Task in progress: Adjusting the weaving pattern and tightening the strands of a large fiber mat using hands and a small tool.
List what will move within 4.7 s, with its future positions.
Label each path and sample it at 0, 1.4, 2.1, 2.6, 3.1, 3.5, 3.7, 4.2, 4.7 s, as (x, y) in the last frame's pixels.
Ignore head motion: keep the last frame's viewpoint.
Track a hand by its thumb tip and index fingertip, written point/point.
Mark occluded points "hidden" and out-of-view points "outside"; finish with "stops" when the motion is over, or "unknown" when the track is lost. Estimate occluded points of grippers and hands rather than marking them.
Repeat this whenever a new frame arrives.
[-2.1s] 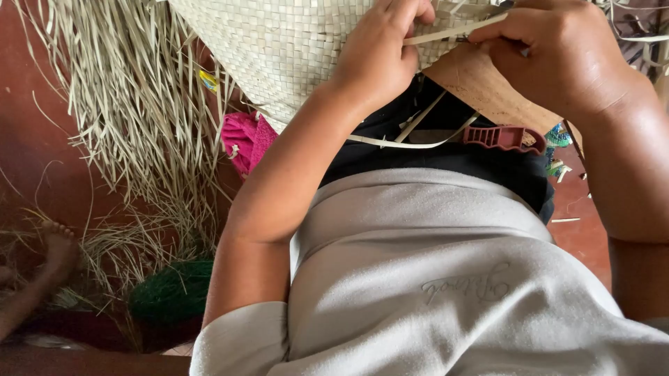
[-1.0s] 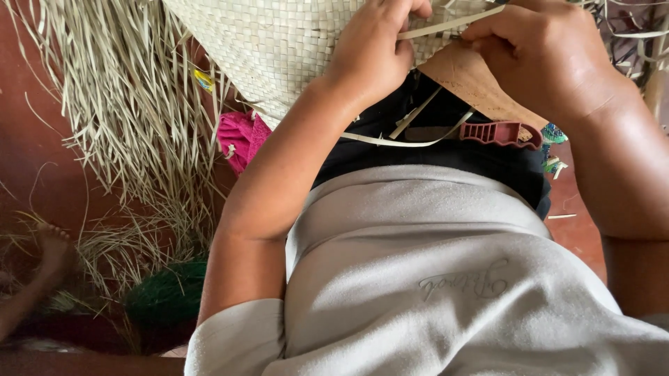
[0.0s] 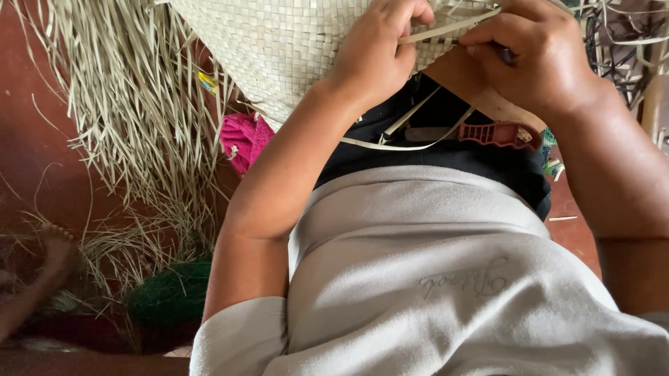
thin red weaving tool: (460, 43) (492, 50) stops
pale fiber strip: (447, 28) (421, 93) (387, 113) (401, 120) (408, 123) (413, 103) (411, 98) (414, 83) (413, 83)
left hand: (402, 43)/(427, 21) (398, 113)/(391, 121) (329, 137)/(336, 151) (410, 130)/(405, 105) (405, 128)/(402, 113) (408, 110)/(405, 98) (408, 108)/(402, 97) (406, 92)/(405, 81) (408, 94)/(406, 85)
right hand: (481, 48)/(470, 38) (458, 85)/(466, 79) (446, 93)/(447, 84) (411, 121)/(410, 111) (417, 127)/(416, 114) (420, 103)/(422, 93) (419, 102)/(422, 91) (421, 82)/(418, 74) (418, 86)/(420, 76)

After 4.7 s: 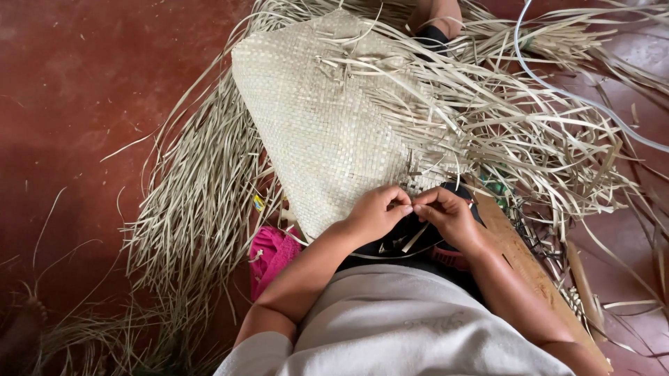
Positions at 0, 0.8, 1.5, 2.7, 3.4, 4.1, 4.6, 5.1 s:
thin red weaving tool: (465, 201) (465, 201) (465, 201) hidden (442, 195) stops
pale fiber strip: (412, 206) (411, 210) (405, 201) (408, 189) (406, 187) (410, 182) (412, 181) hidden
left hand: (409, 209)/(408, 204) (408, 214)/(408, 209) (403, 209)/(402, 203) (398, 193)/(402, 188) (405, 185)/(403, 183) (408, 182)/(408, 180) (411, 180)/(408, 178) (414, 181)/(412, 170)
right hand: (415, 210)/(416, 204) (415, 219)/(417, 213) (410, 207)/(403, 191) (433, 202)/(427, 182) (445, 204)/(448, 190) (445, 196)/(447, 189) stops

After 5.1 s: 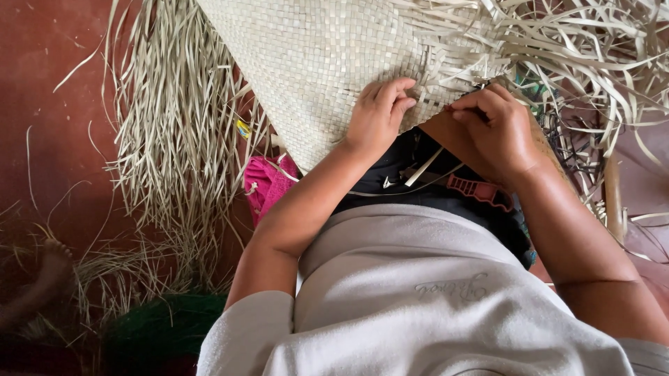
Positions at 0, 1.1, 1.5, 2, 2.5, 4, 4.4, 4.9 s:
thin red weaving tool: (447, 108) (448, 108) (448, 108) (449, 108) (448, 109) (451, 111) (454, 111) (479, 119)
pale fiber strip: hidden (421, 96) (415, 97) (407, 98) hidden hidden hidden hidden
left hand: (417, 97)/(414, 82) (412, 94)/(414, 98) (407, 111)/(403, 98) (400, 94)/(403, 96) (410, 101)/(404, 98) (406, 96)/(390, 103) (404, 96)/(389, 109) (402, 93)/(386, 103)
right hand: (455, 112)/(455, 105) (461, 115)/(459, 109) (463, 115)/(458, 105) (466, 116)/(457, 105) (463, 116)/(459, 105) (477, 122)/(459, 112) (485, 129)/(462, 114) (511, 133)/(495, 122)

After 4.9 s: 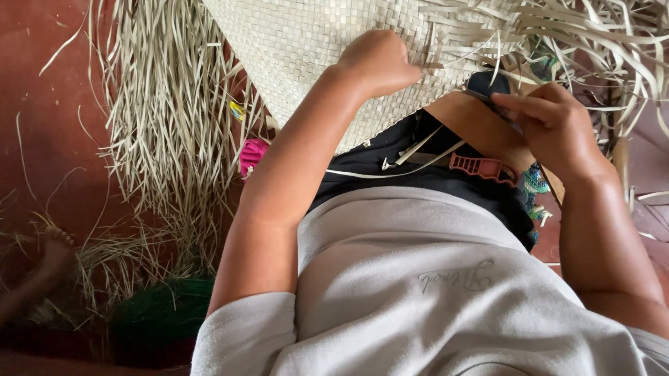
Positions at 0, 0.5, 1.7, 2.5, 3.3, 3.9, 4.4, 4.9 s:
knife with red plastic handle: (466, 165) (466, 165) (466, 165) (466, 165) (473, 176) (478, 184) (446, 115) (431, 115)
thin red weaving tool: (485, 98) (505, 104) (506, 102) (544, 122) (554, 133) stops
left hand: (402, 71)/(386, 82) (419, 79)/(387, 85) (441, 74)/(435, 75) (442, 80)/(432, 81) (402, 63)/(405, 64) (421, 63)/(419, 59) (424, 64)/(408, 59) (414, 63)/(417, 60)
right hand: (517, 114)/(501, 101) (531, 120)/(523, 109) (521, 113)/(517, 103) (553, 137)/(558, 126) (464, 176)/(464, 162) (545, 210)/(522, 148) (452, 95)/(461, 60) (439, 91)/(455, 54)

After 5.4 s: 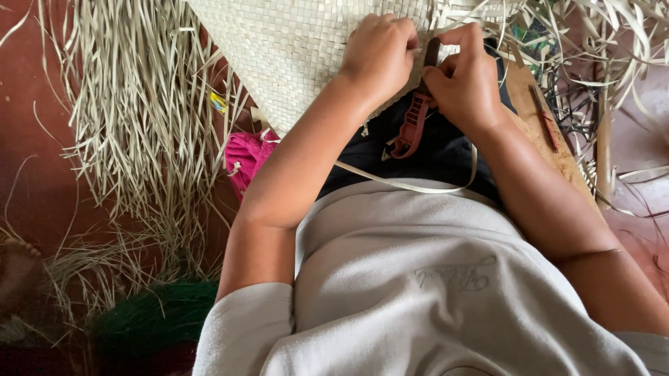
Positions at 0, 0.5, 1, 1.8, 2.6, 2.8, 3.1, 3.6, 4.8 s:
knife with red plastic handle: (420, 103) (420, 104) (441, 116) (427, 103) (460, 123) (521, 108) (539, 66) (444, 58) (391, 60)
left hand: (405, 48)/(408, 48) (420, 61)/(419, 65) (426, 61)/(430, 58) (421, 106)/(446, 65) (449, 86)/(463, 67) (433, 71)/(443, 45) (417, 85)/(428, 70) (459, 98)/(446, 14) (425, 75)/(411, 42)
right hand: (434, 72)/(449, 40) (434, 70)/(451, 35) (459, 92)/(486, 61) (459, 91)/(474, 39) (449, 92)/(461, 73) (496, 80)/(504, 55) (493, 73)/(480, 59) (442, 82)/(451, 52) (453, 77)/(461, 74)

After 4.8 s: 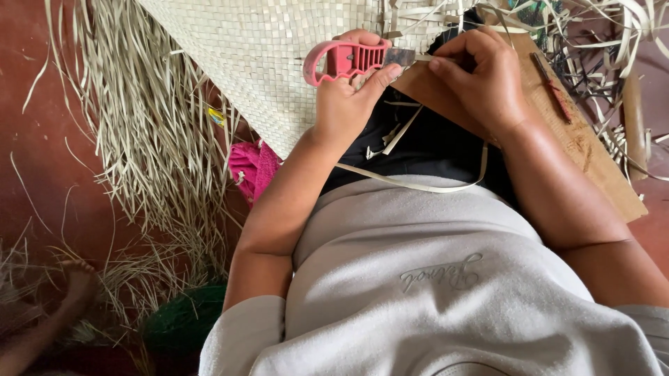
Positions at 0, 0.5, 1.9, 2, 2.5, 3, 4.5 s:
knife with red plastic handle: (364, 59) (372, 64) (315, 43) (309, 37) (341, 60) (345, 66) (471, 61)
left hand: (397, 70)/(377, 39) (400, 67)/(387, 48) (353, 49)/(330, 29) (346, 38)/(322, 22) (379, 74)/(371, 64) (377, 74)/(363, 51) (410, 52)/(391, 44)
right hand: (437, 64)/(444, 59) (439, 62)/(444, 59) (419, 91)/(409, 70) (408, 93)/(391, 66) (390, 110)/(385, 99) (423, 69)/(413, 59) (439, 56)/(449, 44)

